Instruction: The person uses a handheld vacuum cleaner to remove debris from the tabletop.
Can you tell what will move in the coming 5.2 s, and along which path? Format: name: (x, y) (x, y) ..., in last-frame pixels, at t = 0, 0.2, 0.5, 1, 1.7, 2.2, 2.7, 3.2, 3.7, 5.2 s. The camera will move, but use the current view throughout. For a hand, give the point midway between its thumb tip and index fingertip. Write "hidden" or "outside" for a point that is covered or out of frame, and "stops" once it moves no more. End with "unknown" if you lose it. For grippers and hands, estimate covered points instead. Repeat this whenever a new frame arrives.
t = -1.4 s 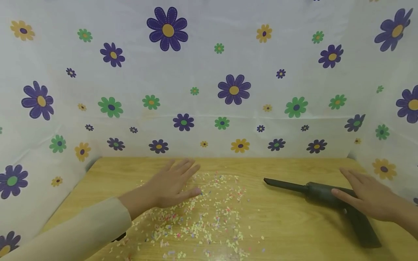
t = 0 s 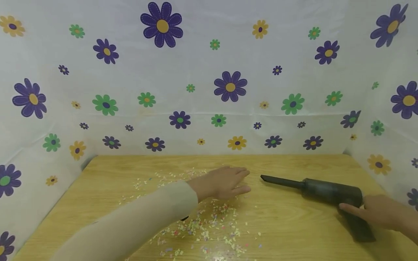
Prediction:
black handheld vacuum cleaner: (323, 191) (323, 191) (323, 191) (316, 190) (303, 175) (292, 168) (267, 164) (249, 162) (256, 163) (277, 154)
left hand: (241, 176) (249, 171) (258, 174) (255, 188) (244, 182) (231, 176) (208, 178) (192, 181) (199, 167) (225, 161)
right hand: (338, 207) (335, 211) (332, 210) (326, 205) (311, 188) (294, 183) (273, 180) (256, 175) (257, 174) (277, 162)

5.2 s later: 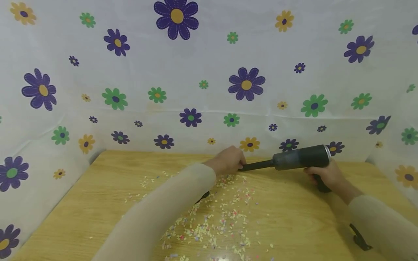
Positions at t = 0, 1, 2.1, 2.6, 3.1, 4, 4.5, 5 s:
black handheld vacuum cleaner: (295, 159) (305, 162) (290, 160) (281, 158) (273, 153) (260, 152) (258, 152) (254, 153)
left hand: (235, 163) (239, 171) (228, 170) (221, 168) (216, 162) (205, 163) (203, 164) (198, 165)
right hand: (293, 167) (303, 171) (289, 168) (281, 165) (274, 161) (262, 159) (260, 160) (255, 159)

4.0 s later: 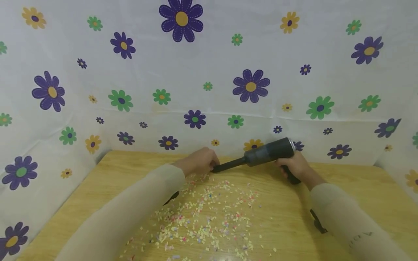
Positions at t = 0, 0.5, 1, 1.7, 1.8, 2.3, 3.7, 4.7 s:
black handheld vacuum cleaner: (265, 154) (262, 154) (258, 155) (251, 155) (248, 155) (241, 154) (222, 150) (213, 153)
left hand: (208, 165) (206, 166) (202, 166) (195, 167) (193, 167) (187, 169) (170, 162) (162, 168)
right hand: (266, 161) (264, 162) (260, 161) (253, 162) (251, 162) (246, 162) (226, 158) (219, 162)

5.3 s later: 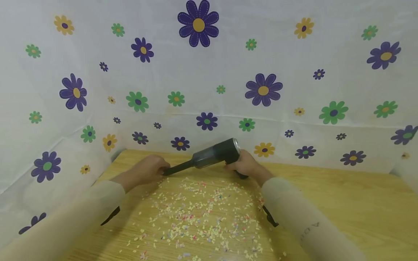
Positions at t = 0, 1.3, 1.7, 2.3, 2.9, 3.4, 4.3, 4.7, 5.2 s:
black handheld vacuum cleaner: (212, 155) (215, 157) (222, 157) (239, 156) (251, 160) (262, 159) (283, 163) (296, 167) (317, 169)
left hand: (162, 169) (163, 173) (170, 173) (187, 172) (197, 177) (205, 175) (223, 176) (233, 180) (249, 178)
right hand: (219, 164) (221, 166) (228, 165) (244, 166) (255, 167) (265, 166) (284, 170) (296, 175) (315, 179)

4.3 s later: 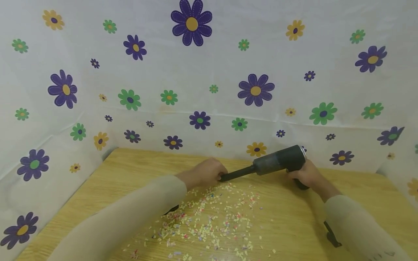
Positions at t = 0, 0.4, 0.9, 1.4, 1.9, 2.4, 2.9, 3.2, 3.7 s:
black handheld vacuum cleaner: (274, 162) (287, 166) (307, 168) (310, 169) (311, 173) (316, 178) (326, 187) (333, 192) (319, 193)
left hand: (215, 176) (225, 180) (242, 177) (245, 179) (246, 186) (250, 193) (257, 202) (262, 210) (252, 217)
right hand: (275, 169) (287, 174) (305, 178) (309, 181) (311, 183) (315, 188) (326, 192) (330, 200) (318, 197)

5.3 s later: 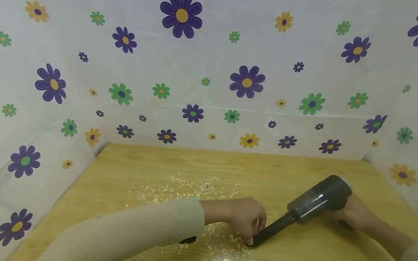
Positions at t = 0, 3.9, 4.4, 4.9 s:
black handheld vacuum cleaner: (313, 202) (317, 204) (310, 215) (315, 194)
left hand: (246, 232) (243, 227) (237, 248) (242, 213)

